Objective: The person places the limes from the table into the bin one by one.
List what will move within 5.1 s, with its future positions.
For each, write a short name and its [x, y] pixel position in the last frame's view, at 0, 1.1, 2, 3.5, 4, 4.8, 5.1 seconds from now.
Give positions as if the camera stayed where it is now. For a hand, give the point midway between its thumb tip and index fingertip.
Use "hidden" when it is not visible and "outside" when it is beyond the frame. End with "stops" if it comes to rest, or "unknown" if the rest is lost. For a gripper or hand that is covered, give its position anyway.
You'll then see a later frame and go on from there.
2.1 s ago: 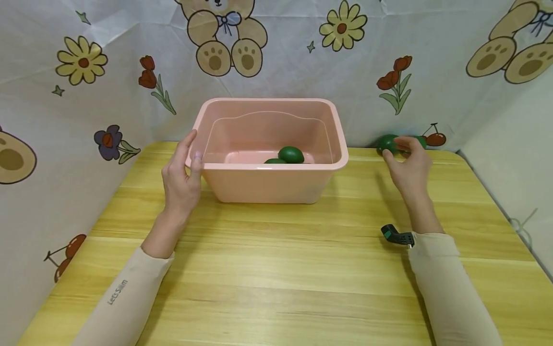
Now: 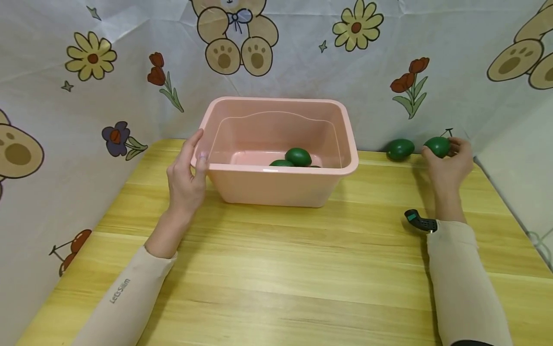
green lime: [437, 147] [410, 113] [338, 140] [314, 155] stops
right hand: [444, 140] [413, 106] [337, 139] [414, 138] [408, 146] [407, 149] [413, 137]

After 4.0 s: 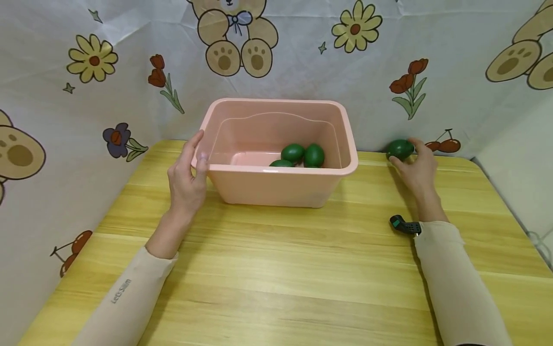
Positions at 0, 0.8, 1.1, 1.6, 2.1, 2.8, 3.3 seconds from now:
green lime: [399, 149] [399, 152] [405, 142] [396, 127] [377, 118] [336, 137] [312, 150]
right hand: [408, 147] [407, 149] [412, 137] [404, 121] [383, 114] [341, 139] [342, 135]

